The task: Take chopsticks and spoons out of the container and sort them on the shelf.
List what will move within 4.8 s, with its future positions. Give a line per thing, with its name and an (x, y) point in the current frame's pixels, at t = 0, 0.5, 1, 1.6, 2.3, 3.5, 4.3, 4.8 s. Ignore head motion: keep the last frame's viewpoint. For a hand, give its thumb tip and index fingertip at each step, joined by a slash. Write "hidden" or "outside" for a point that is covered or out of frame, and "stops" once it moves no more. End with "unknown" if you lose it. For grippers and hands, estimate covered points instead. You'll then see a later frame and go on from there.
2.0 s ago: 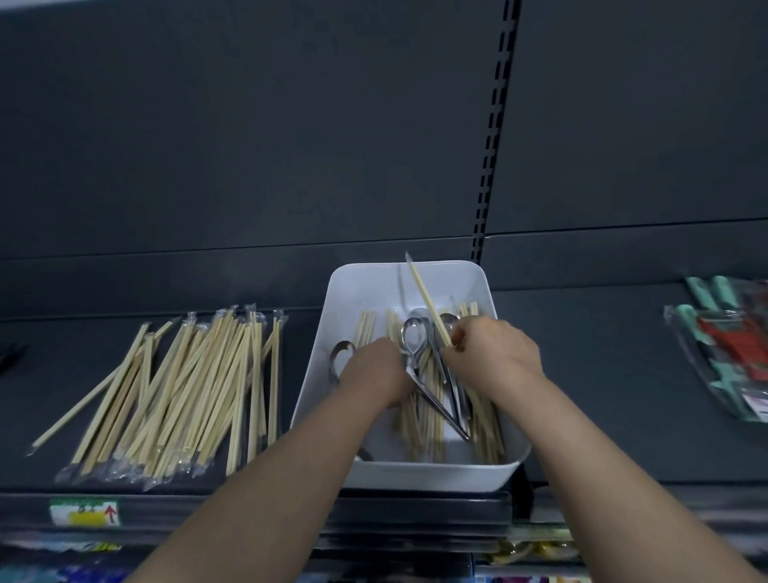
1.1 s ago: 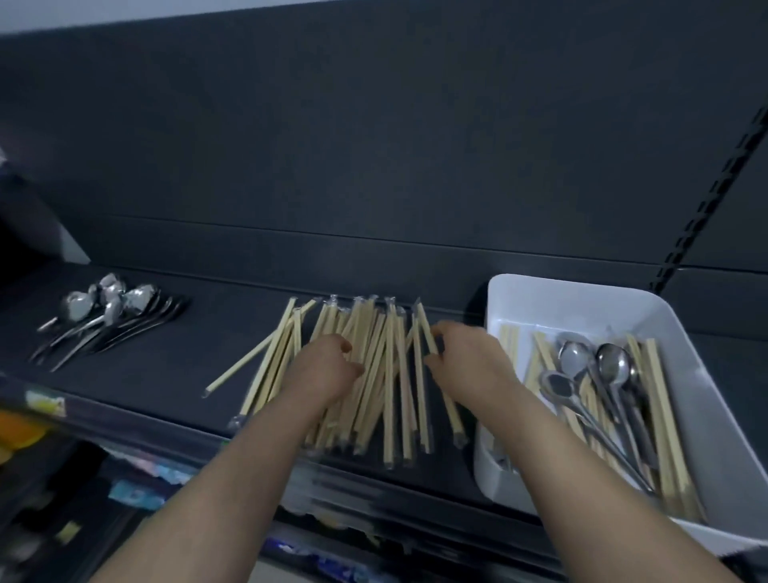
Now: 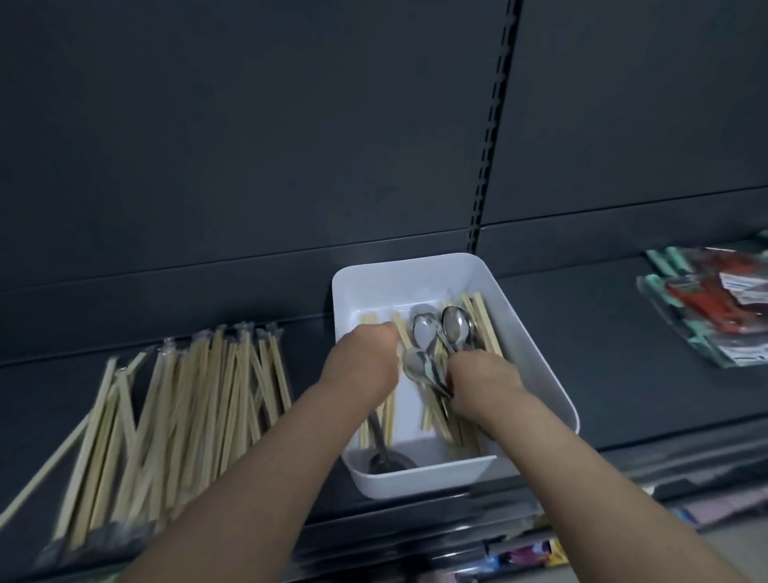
metal spoon: (376, 427) (367, 368) (359, 312) outside outside hidden hidden hidden
metal spoon: (437, 385) (455, 343) (404, 311) outside outside hidden hidden hidden
metal spoon: hidden hidden hidden hidden hidden hidden (456, 358) (450, 343)
left hand: (380, 352)/(386, 349) (380, 385)/(373, 362) (348, 319)/(343, 320) outside outside (277, 396)/(297, 380) (407, 341)/(407, 348) (415, 345)/(409, 344)
right hand: (463, 385)/(456, 377) (475, 349)/(465, 342) (399, 324)/(391, 292) outside outside (348, 428)/(348, 406) (486, 356)/(473, 357) (470, 352)/(461, 336)

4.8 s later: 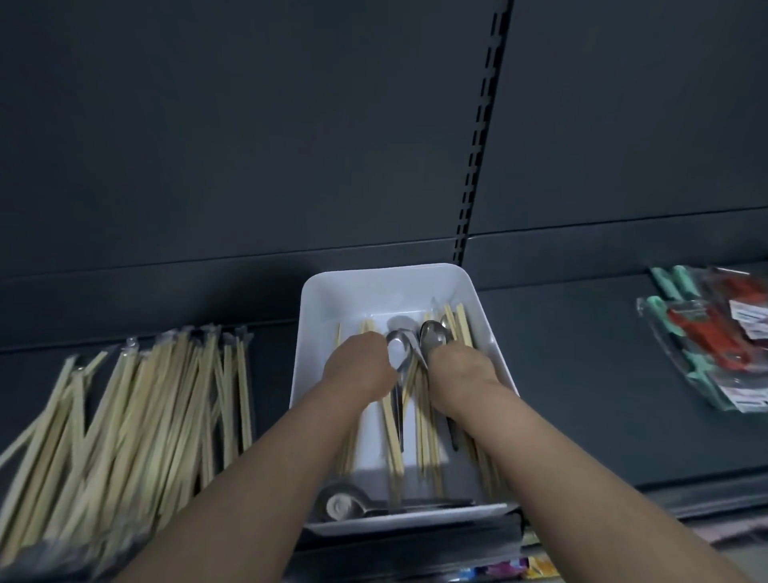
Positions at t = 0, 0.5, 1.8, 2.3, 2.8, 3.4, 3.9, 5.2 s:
metal spoon: (400, 379) (388, 359) (77, 448) outside outside outside hidden hidden
metal spoon: (424, 363) (426, 381) (155, 411) outside outside hidden hidden hidden
left hand: (386, 363)/(380, 361) (384, 362)/(375, 342) (58, 430)/(61, 445) outside outside outside outside (403, 361)/(425, 352)
right hand: (444, 376)/(438, 355) (430, 376)/(435, 356) (157, 409)/(186, 426) outside outside outside outside (476, 408)/(461, 398)

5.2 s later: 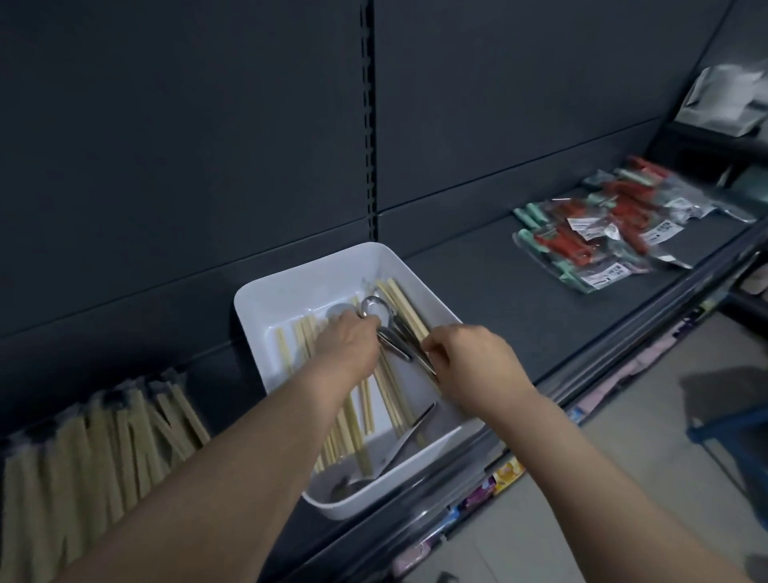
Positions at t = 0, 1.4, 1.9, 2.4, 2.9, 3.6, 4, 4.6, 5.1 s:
metal spoon: (370, 315) (316, 330) (302, 320) outside outside outside hidden hidden hidden
metal spoon: (410, 345) (388, 345) (373, 313) (92, 487) outside outside outside stops
left hand: (357, 339)/(372, 325) (309, 348)/(307, 361) (296, 356)/(310, 355) outside outside outside outside outside (341, 489)/(352, 461)
right hand: (438, 348)/(422, 347) (409, 344)/(398, 338) (398, 327)/(382, 326) (144, 496)/(130, 513) outside outside outside outside (441, 513)/(420, 477)

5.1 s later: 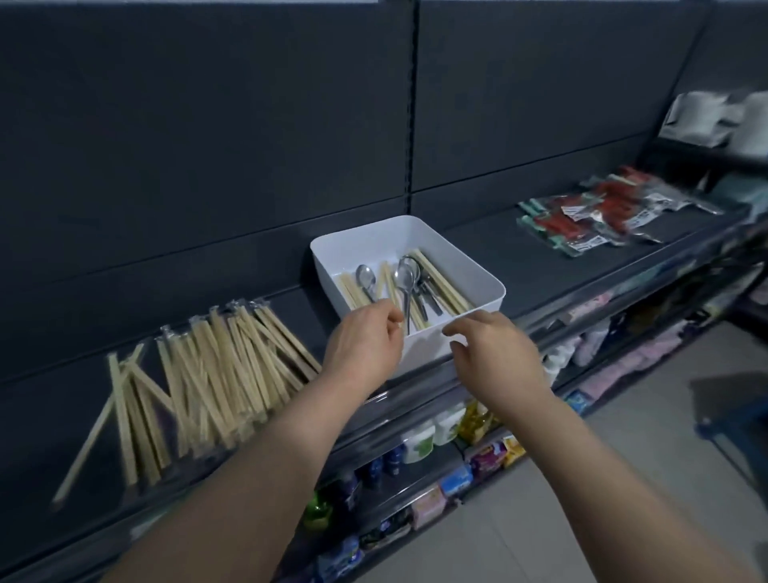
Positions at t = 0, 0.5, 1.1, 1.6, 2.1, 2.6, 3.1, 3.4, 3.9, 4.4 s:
bunch of metal spoons: hidden hidden hidden (373, 284) (378, 281) (379, 283) (283, 277) (127, 414) outside outside
metal spoon: hidden hidden (416, 277) (417, 274) (424, 285) (418, 252) (339, 252) (193, 369) outside outside
left hand: (397, 320)/(402, 312) (385, 291)/(391, 293) (392, 280)/(387, 282) (365, 285)/(366, 287) (377, 291)/(372, 288) (372, 288)/(375, 299) (280, 297)/(290, 296) (121, 442)/(133, 447) outside outside
right hand: (457, 336)/(444, 324) (460, 280)/(449, 286) (438, 263)/(425, 267) (420, 284)/(420, 272) (441, 282)/(432, 280) (432, 265)/(431, 265) (353, 260)/(344, 262) (213, 373)/(203, 380) outside outside

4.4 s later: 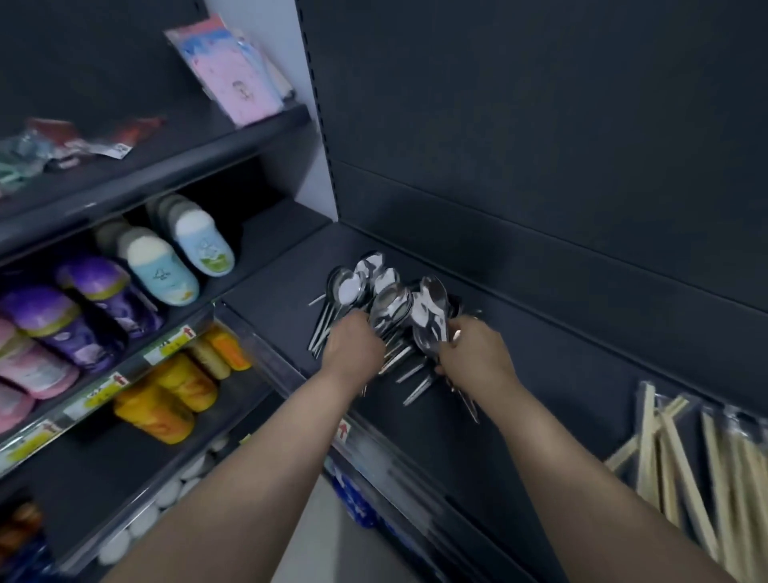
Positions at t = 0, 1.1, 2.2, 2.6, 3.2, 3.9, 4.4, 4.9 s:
left hand: (363, 335)/(369, 332) (723, 522)/(740, 527) outside outside outside outside outside outside
right hand: (441, 339)/(438, 340) outside/(743, 546) unknown

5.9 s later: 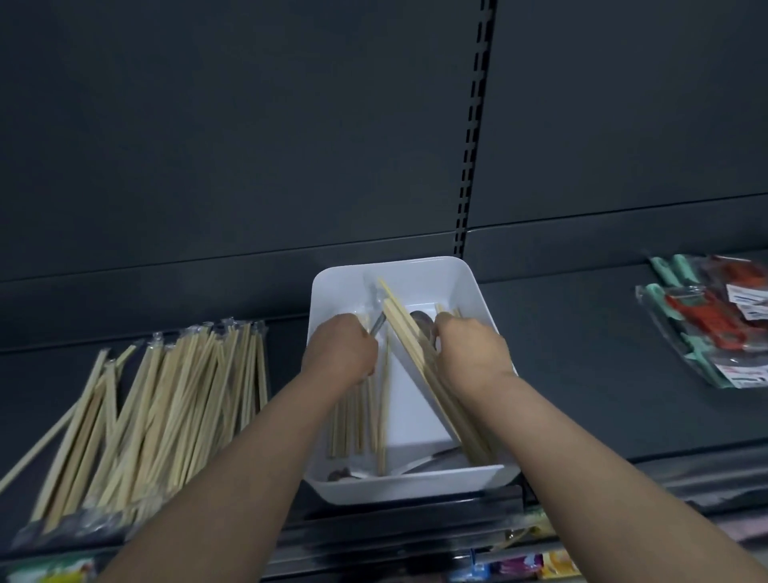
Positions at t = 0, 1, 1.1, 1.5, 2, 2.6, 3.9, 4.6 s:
metal spoon: (374, 329) (384, 348) (385, 346) (376, 326) (428, 356) (366, 307) outside hidden
metal spoon: (432, 339) (433, 356) (435, 356) (437, 325) (465, 318) (419, 301) outside hidden
left hand: (360, 341)/(368, 355) (364, 368)/(367, 375) (363, 367)/(370, 377) (362, 352)/(370, 360) (421, 368)/(406, 364) (361, 320)/(357, 343) outside outside
right hand: (456, 345)/(435, 332) (451, 372)/(453, 375) (452, 371)/(453, 372) (465, 342)/(457, 344) (487, 334)/(473, 335) (431, 311)/(421, 300) outside outside

